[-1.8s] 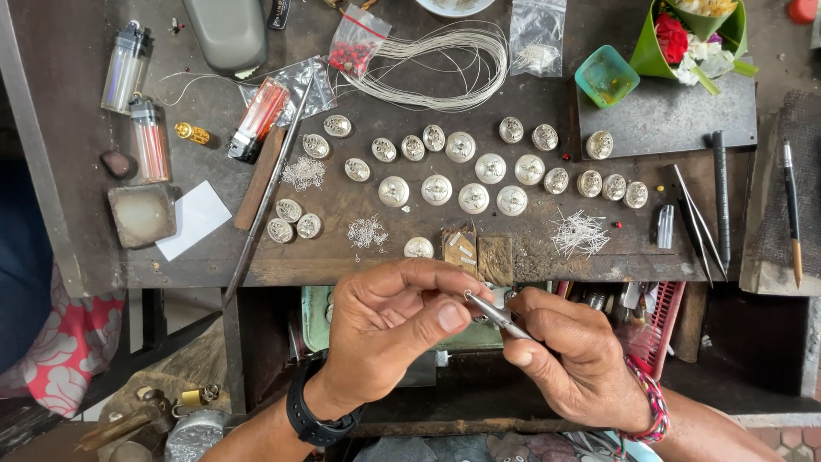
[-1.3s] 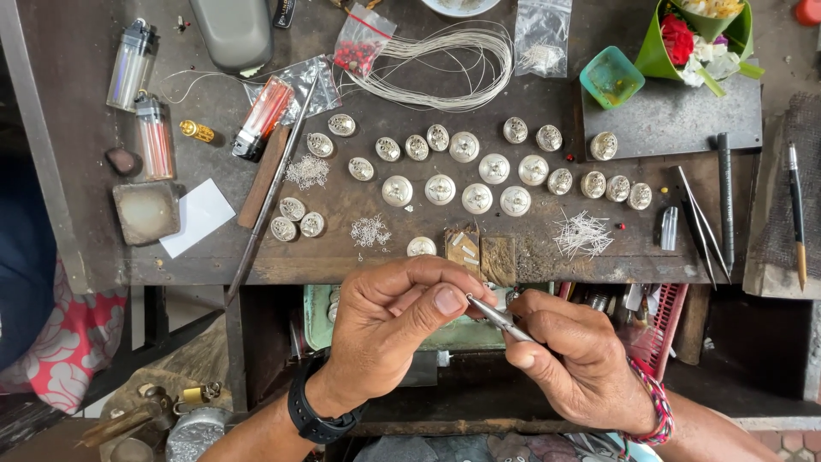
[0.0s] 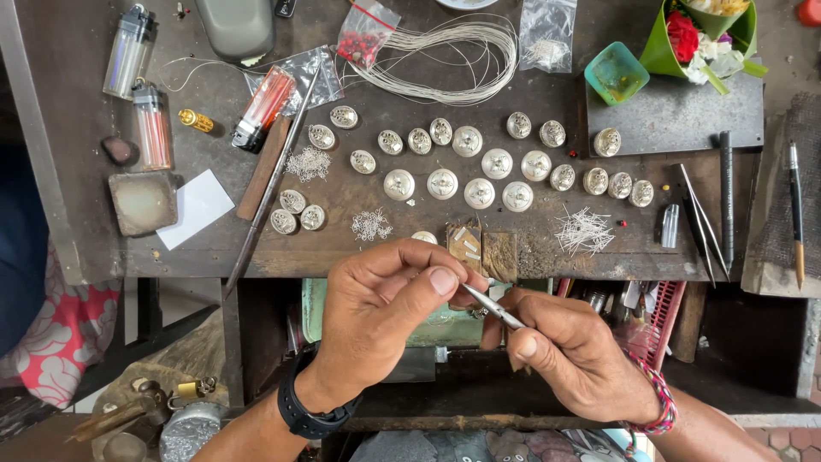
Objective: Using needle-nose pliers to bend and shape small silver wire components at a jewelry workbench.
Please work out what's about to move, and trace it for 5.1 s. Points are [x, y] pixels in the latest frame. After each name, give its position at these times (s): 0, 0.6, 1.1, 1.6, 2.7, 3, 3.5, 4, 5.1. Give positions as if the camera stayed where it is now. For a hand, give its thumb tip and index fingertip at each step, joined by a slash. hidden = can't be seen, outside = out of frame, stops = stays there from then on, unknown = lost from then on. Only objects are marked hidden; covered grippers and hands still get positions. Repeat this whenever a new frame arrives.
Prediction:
steel needle-nose pliers: [504, 316] [502, 320] [510, 325] [514, 327] [499, 333] [492, 334] [502, 330] [501, 314] [501, 310]
left hand: [450, 273]/[463, 281] [455, 269]/[471, 283] [455, 280]/[473, 277] [460, 284]/[468, 275] [451, 289]/[453, 286] [448, 293]/[450, 289] [446, 300]/[461, 285] [451, 279]/[464, 279] [452, 278]/[464, 278]
right hand: [524, 344]/[523, 366] [522, 335]/[487, 365] [537, 340]/[553, 371] [543, 337]/[553, 382] [520, 352]/[536, 384] [509, 357]/[505, 390] [524, 349]/[533, 382] [509, 338]/[517, 333] [505, 333]/[517, 331]

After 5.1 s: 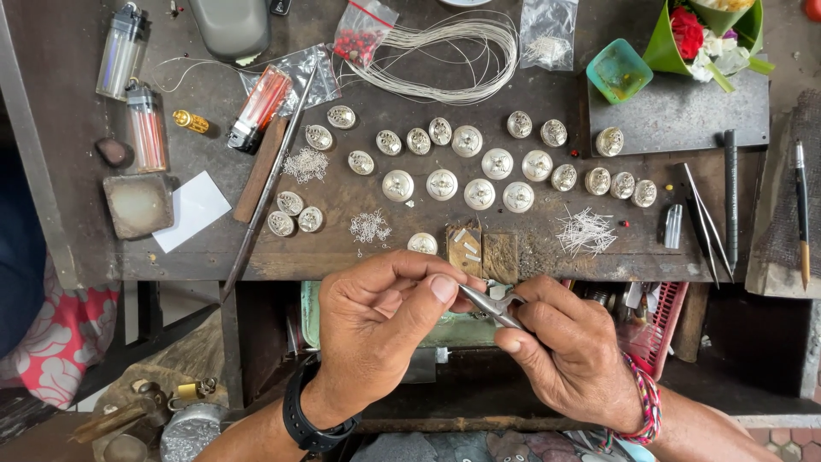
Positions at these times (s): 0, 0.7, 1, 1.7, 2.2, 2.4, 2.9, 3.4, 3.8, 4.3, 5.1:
steel needle-nose pliers: [502, 313] [504, 314] [503, 316] [506, 308] [519, 314] [520, 318] [520, 322] [519, 322] [505, 315] [529, 321] [714, 315]
small silver wire piece: [459, 285] [460, 289] [458, 291] [465, 284] [477, 288] [476, 292] [475, 292] [473, 291] [466, 289] hidden hidden
left hand: [451, 283]/[464, 282] [448, 274]/[466, 290] [450, 283]/[460, 290] [459, 279]/[469, 281] [476, 297]/[487, 267] [478, 294]/[485, 277] [480, 297]/[485, 279] [477, 296]/[481, 277] [466, 287]/[464, 261] [383, 249]/[387, 227] [369, 240]/[366, 227]
right hand: [506, 337]/[518, 334] [510, 336]/[521, 332] [513, 339]/[521, 339] [514, 333]/[525, 327] [533, 336]/[547, 351] [535, 341]/[540, 351] [531, 344]/[552, 352] [528, 344]/[547, 354] [514, 340]/[529, 336] [541, 361]/[557, 348] [718, 368]/[650, 340]

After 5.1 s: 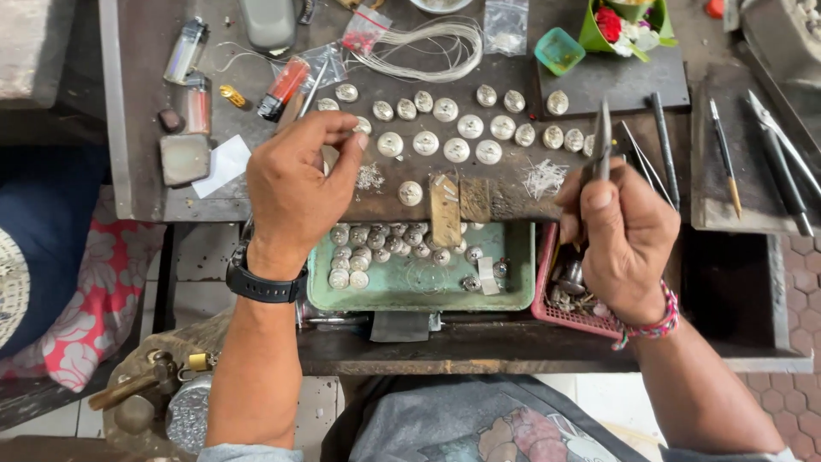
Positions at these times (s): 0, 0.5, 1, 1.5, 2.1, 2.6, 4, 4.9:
steel needle-nose pliers: [600, 157] [664, 129] [635, 105] [592, 211] [586, 213] [552, 220] [462, 215] [460, 210]
left hand: [358, 136]/[356, 126] [378, 135]/[374, 131] [447, 171]/[432, 164] [473, 185]/[467, 172] [472, 190]/[464, 181] [477, 179]/[476, 157] [416, 165]/[425, 160] [413, 169]/[416, 160]
right hand: [602, 186]/[569, 200] [654, 160]/[638, 182] [631, 139]/[624, 155] [593, 229]/[631, 248] [596, 231]/[625, 246] [576, 232]/[595, 254] [482, 206]/[496, 246] [466, 212]/[490, 241]

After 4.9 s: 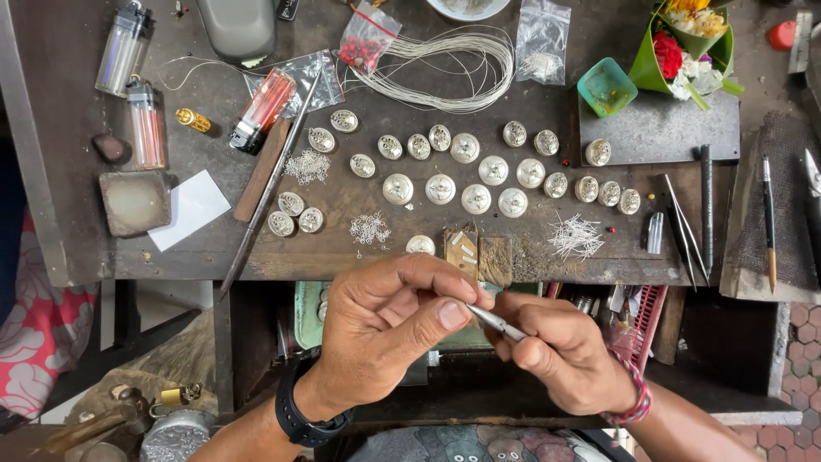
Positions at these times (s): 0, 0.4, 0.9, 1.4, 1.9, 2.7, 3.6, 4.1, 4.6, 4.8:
steel needle-nose pliers: [505, 327] [504, 323] [508, 329] [511, 332] [502, 321] [513, 329] [503, 311] [513, 322] [537, 325] [540, 328]
small silver wire piece: [467, 305] [466, 306] [470, 307] [472, 314] [466, 302] [471, 308] [465, 293] [466, 303] [486, 314] [488, 318]
left hand: [464, 310]/[468, 299] [463, 314]/[467, 302] [464, 311]/[468, 299] [467, 317]/[470, 307] [465, 318]/[459, 303] [469, 316]/[471, 302] [466, 303]/[473, 289] [466, 301]/[472, 296] [474, 303]/[498, 302] [479, 314]/[502, 305]
right hand: [522, 351]/[538, 362] [516, 350]/[520, 332] [541, 347]/[552, 367] [536, 350]/[557, 367] [511, 351]/[513, 335] [532, 352]/[536, 371] [504, 336]/[522, 314] [541, 344]/[550, 351] [567, 344]/[568, 346] [569, 346]/[570, 351]

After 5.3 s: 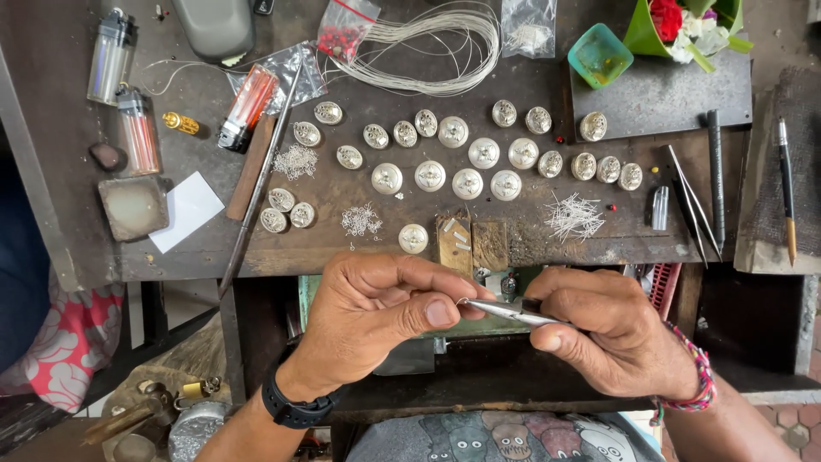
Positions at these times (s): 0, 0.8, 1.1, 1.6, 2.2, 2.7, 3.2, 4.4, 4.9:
steel needle-nose pliers: [517, 314] [497, 316] [496, 314] [492, 314] [492, 314] [489, 310] [471, 316] [471, 315] [489, 321]
small silver wire piece: [463, 302] [450, 293] [448, 288] [445, 289] [444, 289] [445, 283] [428, 293] [423, 288] [434, 289]
left hand: [454, 316]/[466, 293] [445, 307]/[451, 288] [444, 299]/[453, 286] [434, 285]/[456, 286] [435, 287]/[453, 287] [419, 285]/[438, 259] [407, 275]/[399, 251] [407, 272]/[398, 251] [413, 284]/[422, 272]
right hand: [540, 337]/[548, 337] [508, 343]/[522, 346] [507, 339]/[522, 344] [504, 341]/[512, 346] [502, 341]/[514, 347] [500, 335]/[515, 334] [495, 340]/[489, 361] [492, 336]/[500, 370] [518, 330]/[538, 363]

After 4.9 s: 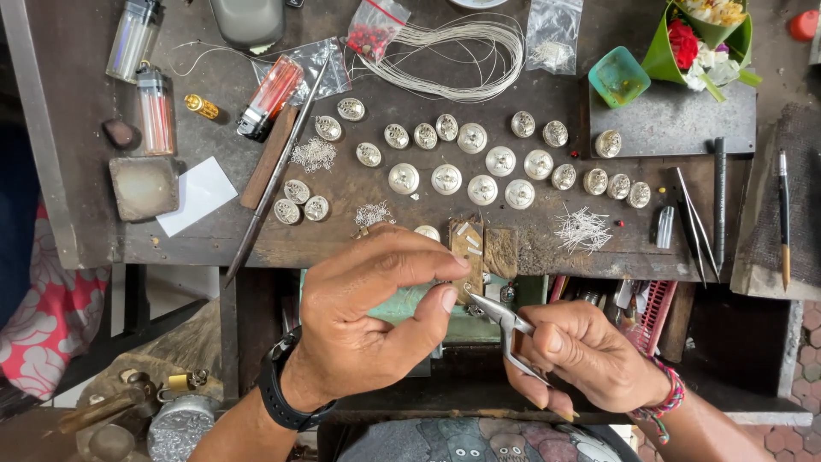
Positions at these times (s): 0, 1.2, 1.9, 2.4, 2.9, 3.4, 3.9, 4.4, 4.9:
steel needle-nose pliers: [509, 325] [500, 326] [492, 329] [497, 330] [488, 321] [491, 319] [490, 316] [497, 311] [495, 305]
small silver wire piece: [463, 289] [462, 291] [457, 293] [457, 291] [452, 286] [452, 287] [451, 283] [454, 281] [451, 275]
left hand: [449, 281]/[461, 270] [449, 281]/[452, 279] [446, 283]/[450, 282] [442, 293]/[460, 282] [440, 275]/[452, 287] [441, 279]/[454, 286] [441, 276]/[455, 284] [442, 274]/[459, 279] [440, 268]/[454, 271]
right hand: [541, 334]/[555, 369] [526, 346]/[539, 371] [505, 351]/[515, 378] [515, 351]/[518, 377] [512, 340]/[523, 368] [514, 336]/[528, 365] [515, 336]/[528, 366] [522, 334]/[521, 369] [506, 331]/[510, 328]

